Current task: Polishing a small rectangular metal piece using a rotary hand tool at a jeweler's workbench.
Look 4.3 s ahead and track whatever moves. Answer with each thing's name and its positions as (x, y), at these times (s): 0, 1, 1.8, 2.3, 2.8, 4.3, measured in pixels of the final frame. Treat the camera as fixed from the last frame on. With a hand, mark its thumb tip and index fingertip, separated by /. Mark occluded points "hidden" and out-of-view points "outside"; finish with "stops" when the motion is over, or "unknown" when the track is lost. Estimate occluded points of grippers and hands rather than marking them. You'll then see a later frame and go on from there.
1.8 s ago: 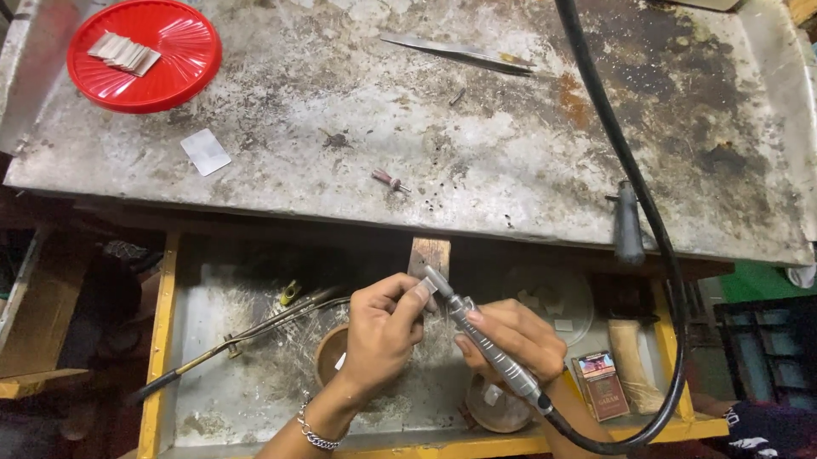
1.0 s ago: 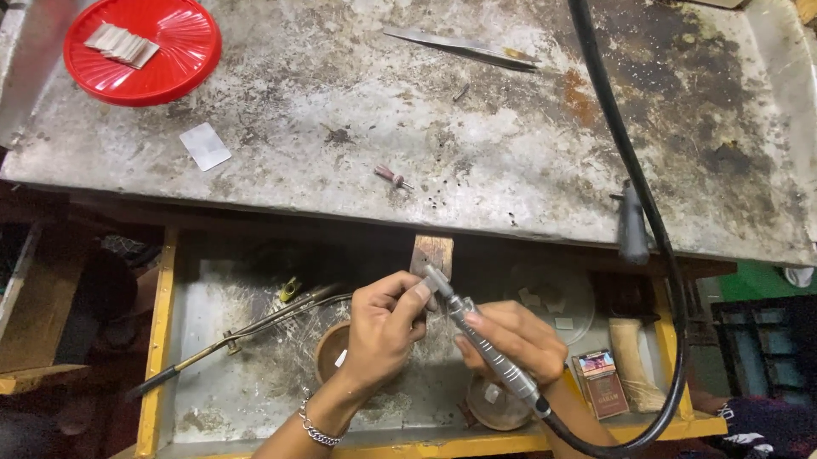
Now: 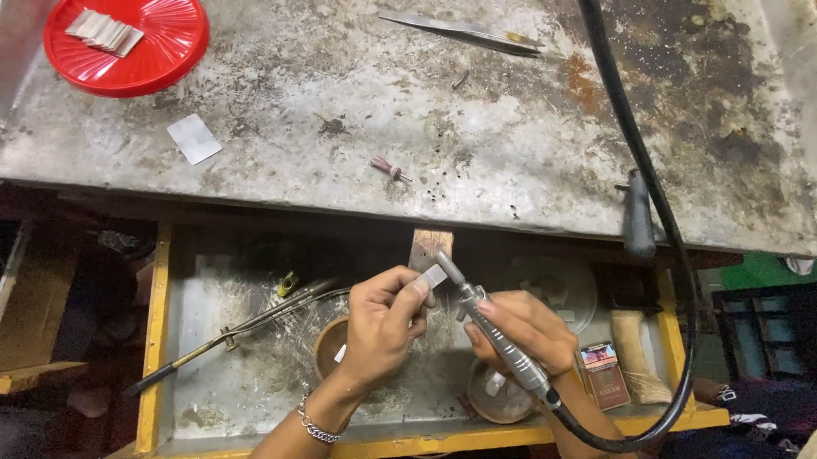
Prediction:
silver rotary tool handpiece: (500, 337) (489, 350) (502, 340) (485, 344) (506, 336) (485, 341)
right hand: (468, 327)/(481, 306) (458, 342)/(467, 325) (470, 330)/(485, 314) (453, 339)/(465, 321) (470, 330)/(488, 309) (453, 332)/(467, 315)

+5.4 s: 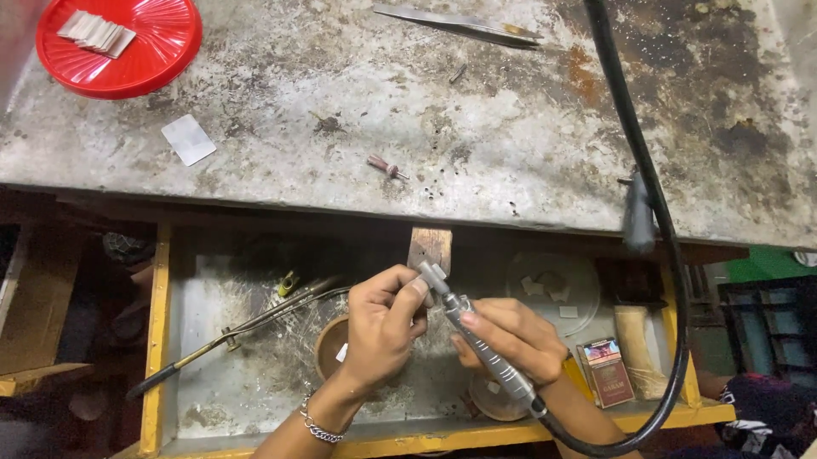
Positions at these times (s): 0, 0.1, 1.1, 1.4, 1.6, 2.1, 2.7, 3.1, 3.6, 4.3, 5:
silver rotary tool handpiece: (484, 342) (494, 337) (491, 340) (513, 334) (508, 337) (498, 347) (506, 340) (490, 332) stops
right hand: (453, 333)/(466, 317) (457, 327)/(472, 311) (460, 340)/(474, 312) (485, 328)/(502, 307) (477, 332)/(493, 310) (471, 341)/(485, 326) (475, 332)/(489, 315) (459, 325)/(476, 307) stops

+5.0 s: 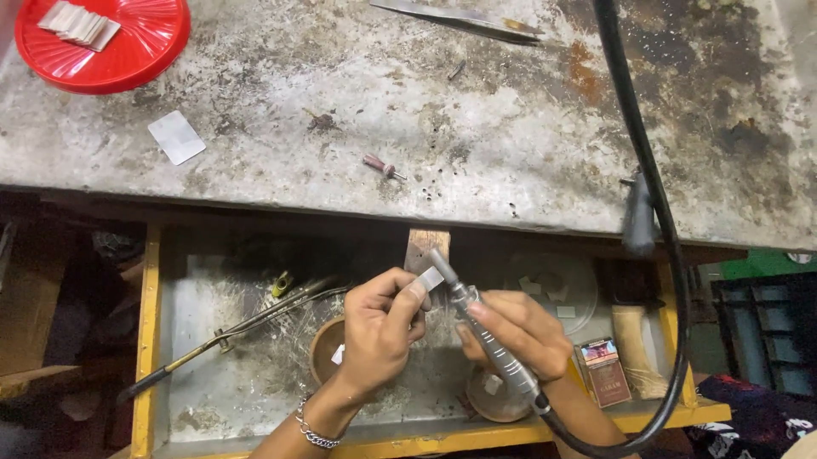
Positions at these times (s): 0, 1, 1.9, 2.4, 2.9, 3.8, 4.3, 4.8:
silver rotary tool handpiece: (490, 335) (558, 319) (513, 341) (503, 346) (507, 337) (504, 339) (493, 347) (489, 344)
left hand: (420, 284)/(423, 311) (429, 278)/(446, 295) (427, 279)/(435, 303) (426, 279)/(434, 304) stops
right hand: (460, 327)/(472, 308) (523, 319)/(538, 313) (490, 333)/(497, 300) (478, 339)/(488, 311) (486, 334)/(493, 306) (476, 336)/(486, 312) (467, 342)/(479, 319) (462, 339)/(473, 318)

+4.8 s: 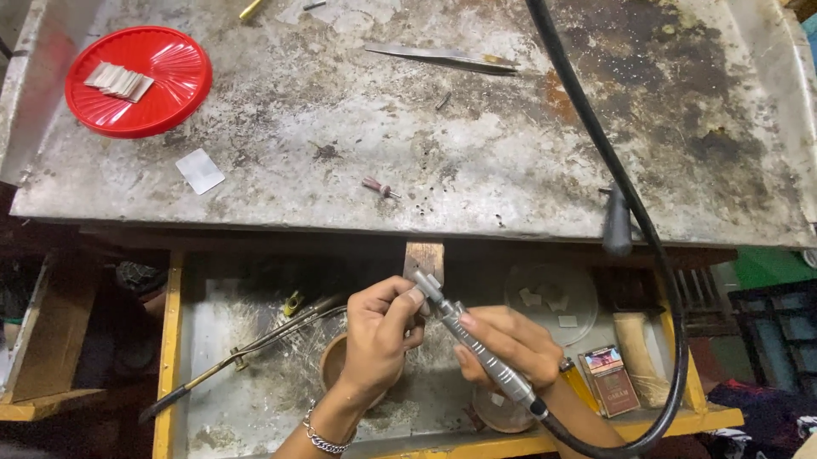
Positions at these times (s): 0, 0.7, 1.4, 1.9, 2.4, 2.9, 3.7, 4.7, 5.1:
silver rotary tool handpiece: (481, 344) (486, 348) (494, 338) (497, 345) (501, 343) (504, 344) (513, 362) (491, 339) (488, 339)
right hand: (457, 342)/(465, 321) (459, 344)/(469, 325) (466, 337)/(480, 311) (470, 341)/(482, 317) (474, 340)/(486, 315) (478, 340)/(491, 315) (486, 355)/(498, 331) (467, 335)/(476, 310) (461, 335)/(474, 314)

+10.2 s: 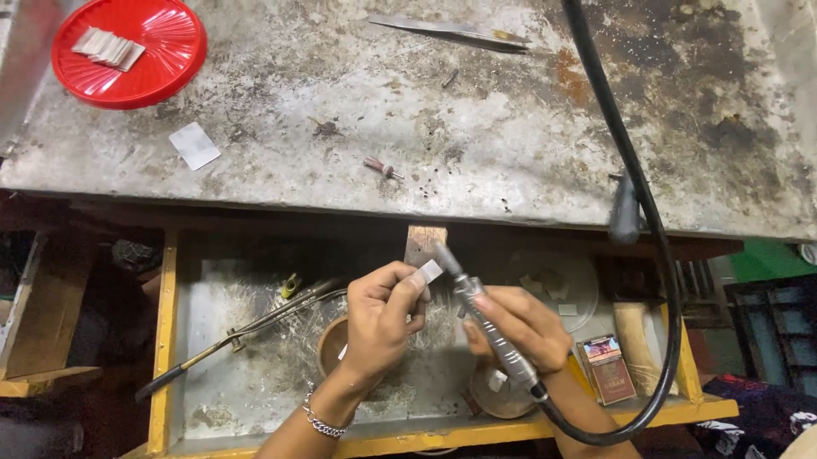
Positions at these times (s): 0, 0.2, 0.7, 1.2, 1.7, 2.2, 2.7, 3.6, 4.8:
silver rotary tool handpiece: (492, 326) (525, 313) (523, 317) (520, 310) (530, 307) (520, 305) (504, 330) (503, 323) (490, 334)
small rectangular metal piece: (429, 272) (439, 273) (475, 299) (463, 304) (472, 298) (464, 295) (438, 271) stops
left hand: (419, 276)/(425, 303) (435, 285)/(451, 304) (474, 313)/(489, 296) (456, 299)/(457, 309) (467, 310)/(471, 315) (458, 304)/(470, 313) (432, 277)/(443, 290) (431, 279)/(438, 297) (428, 280)/(432, 300)
right hand: (462, 326)/(479, 303) (493, 318)/(504, 306) (481, 313)/(501, 320) (477, 313)/(493, 310) (489, 302)/(507, 299) (480, 302)/(493, 292) (474, 328)/(481, 309) (477, 317)/(481, 299) (463, 332)/(468, 312)

